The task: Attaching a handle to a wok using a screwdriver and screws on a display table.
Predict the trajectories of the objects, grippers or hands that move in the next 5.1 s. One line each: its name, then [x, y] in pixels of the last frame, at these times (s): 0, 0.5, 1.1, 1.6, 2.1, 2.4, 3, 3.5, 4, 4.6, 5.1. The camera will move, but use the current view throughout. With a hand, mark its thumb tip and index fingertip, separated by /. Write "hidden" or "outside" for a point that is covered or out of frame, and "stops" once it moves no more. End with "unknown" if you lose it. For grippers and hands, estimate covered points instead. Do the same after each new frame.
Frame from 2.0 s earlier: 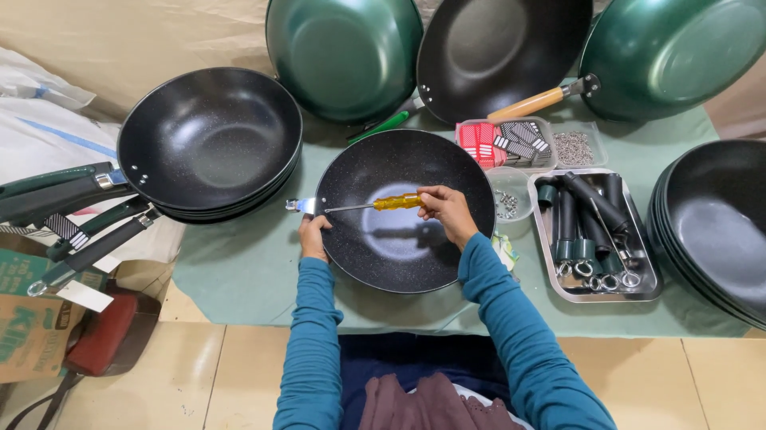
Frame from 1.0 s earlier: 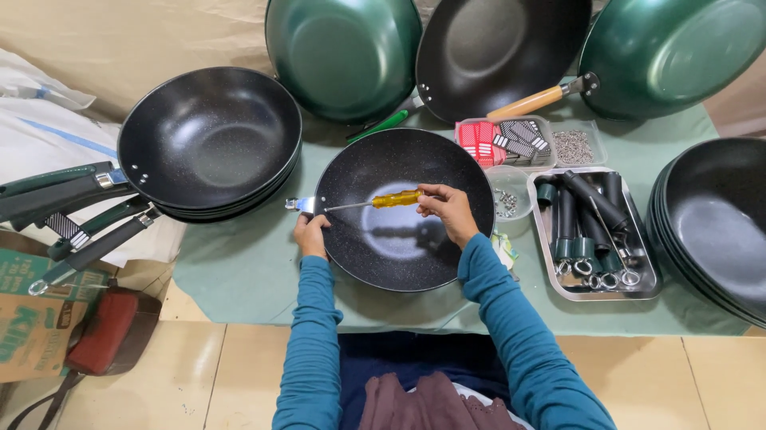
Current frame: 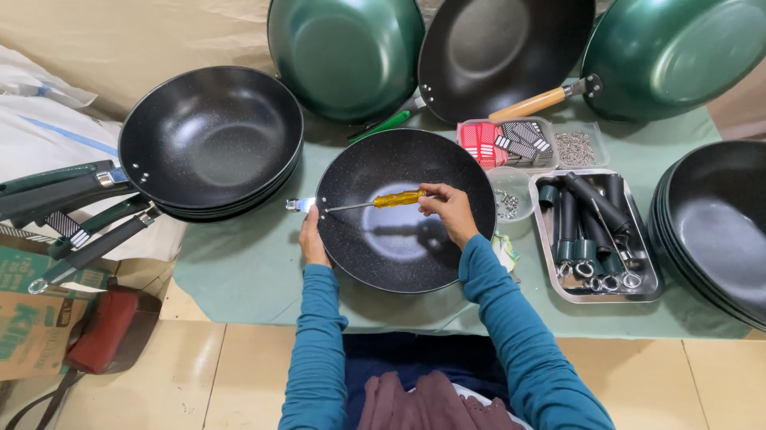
left hand: [315, 206]/[317, 209] [316, 201]/[317, 214] [318, 208]/[310, 193] [317, 210]/[311, 194] [320, 206]/[312, 189] [317, 205]/[313, 192] [317, 205]/[312, 190] [313, 203]/[307, 194] [316, 212]/[319, 214] stops

